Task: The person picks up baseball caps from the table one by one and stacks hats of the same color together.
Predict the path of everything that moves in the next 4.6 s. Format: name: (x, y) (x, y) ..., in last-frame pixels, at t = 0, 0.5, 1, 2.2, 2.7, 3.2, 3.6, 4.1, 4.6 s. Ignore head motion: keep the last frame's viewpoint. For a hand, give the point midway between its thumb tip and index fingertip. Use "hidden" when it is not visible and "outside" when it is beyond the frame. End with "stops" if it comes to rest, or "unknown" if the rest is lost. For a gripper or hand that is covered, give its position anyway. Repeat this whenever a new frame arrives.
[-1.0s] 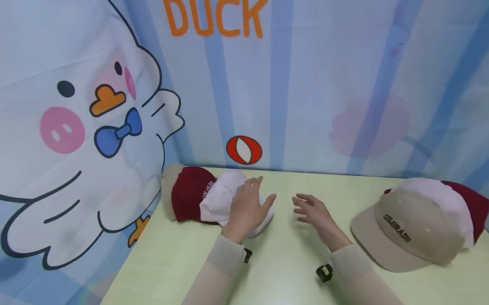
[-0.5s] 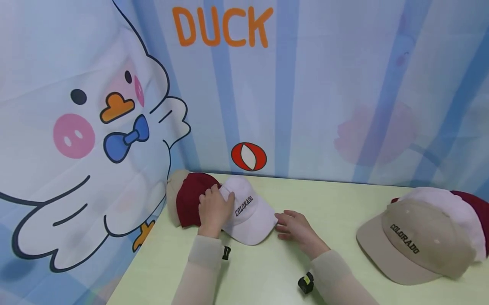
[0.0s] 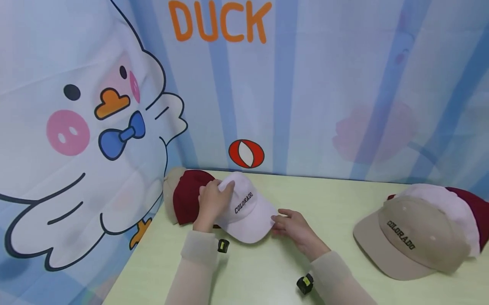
pale pink baseball cap: (244, 206) (250, 207) (261, 212) (282, 212) (284, 206) stops
left hand: (229, 181) (241, 174) (258, 178) (273, 173) (269, 171) stops
right hand: (273, 209) (275, 213) (284, 196) (295, 185) (296, 180) (297, 176) stops

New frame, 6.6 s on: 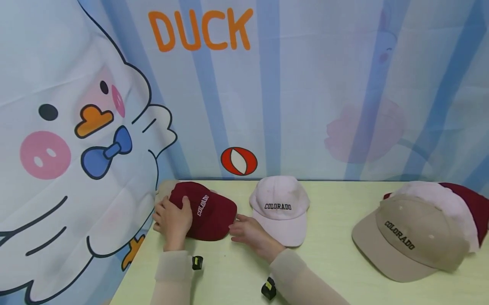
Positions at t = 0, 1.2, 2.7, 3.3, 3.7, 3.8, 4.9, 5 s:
dark red baseball cap: (201, 209) (215, 203) (292, 254) (303, 267) (302, 272) (301, 273) (290, 272) (290, 272)
left hand: (181, 194) (201, 176) (290, 206) (297, 220) (294, 226) (292, 228) (279, 223) (280, 222)
right hand: (233, 216) (246, 217) (306, 204) (316, 226) (314, 232) (312, 233) (300, 228) (301, 228)

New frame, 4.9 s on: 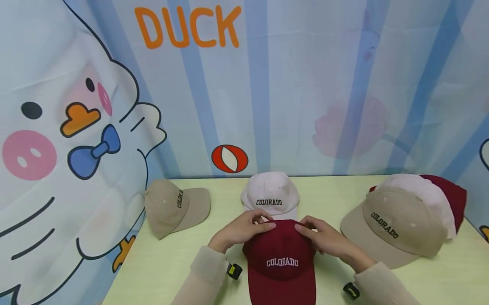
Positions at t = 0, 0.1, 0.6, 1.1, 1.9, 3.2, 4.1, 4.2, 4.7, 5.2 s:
beige baseball cap: (394, 225) (394, 225) (394, 225) (394, 225) (394, 225) (388, 226) (365, 216) (360, 216) (342, 219) (330, 221)
left hand: (271, 218) (271, 217) (282, 208) (307, 207) (331, 212) (342, 229) (336, 242) (334, 244) (333, 257) (325, 259)
right hand: (291, 223) (292, 223) (301, 217) (327, 210) (370, 202) (404, 194) (368, 179) (363, 178) (342, 181) (329, 184)

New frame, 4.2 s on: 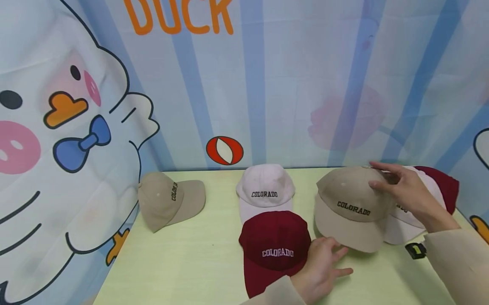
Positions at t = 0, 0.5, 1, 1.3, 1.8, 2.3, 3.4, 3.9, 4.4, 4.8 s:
beige baseball cap: (355, 208) (336, 212) (324, 213) (320, 212) (316, 211) stops
pale pink baseball cap: (405, 220) (405, 220) (405, 220) (405, 220) (405, 220) (405, 220) (405, 220) (405, 220) (392, 197) (395, 199)
left hand: (328, 236) (328, 248) (320, 250) (313, 248) (307, 245) (315, 251) (339, 222) (352, 219) (353, 216) (357, 215)
right hand: (358, 170) (337, 174) (325, 177) (321, 177) (318, 177) (319, 178) (363, 182) (397, 170) (402, 170) (405, 177)

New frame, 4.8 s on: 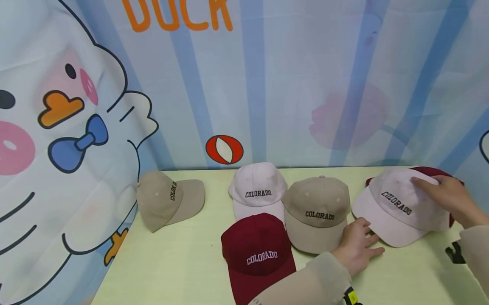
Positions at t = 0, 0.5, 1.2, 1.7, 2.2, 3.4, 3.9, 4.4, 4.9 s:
pale pink baseball cap: (399, 205) (402, 206) (402, 207) (381, 199) (343, 187) (266, 172) (258, 176) (255, 187) (254, 192)
left hand: (358, 216) (358, 218) (356, 227) (333, 221) (303, 212) (247, 156) (237, 163) (232, 176) (232, 182)
right hand: (408, 178) (407, 175) (399, 165) (378, 154) (345, 146) (264, 144) (255, 152) (249, 161) (259, 169)

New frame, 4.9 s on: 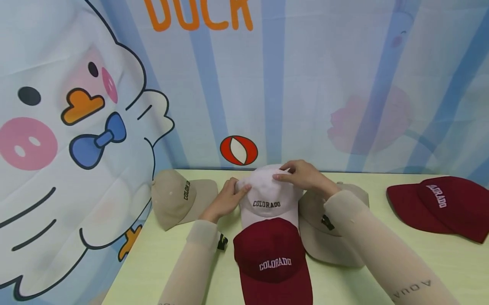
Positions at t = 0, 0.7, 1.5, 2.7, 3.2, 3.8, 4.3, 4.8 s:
pale pink baseball cap: (268, 197) (271, 198) (271, 198) (277, 192) stops
beige baseball cap: (180, 198) (180, 198) (180, 198) (180, 198) (181, 196) (182, 196) (181, 181) (204, 165)
left hand: (245, 185) (251, 186) (240, 185) (175, 183) (162, 190) (171, 179) (177, 165) (203, 154)
right hand: (273, 173) (284, 173) (277, 170) (218, 180) (210, 186) (206, 191) (204, 181) (217, 155)

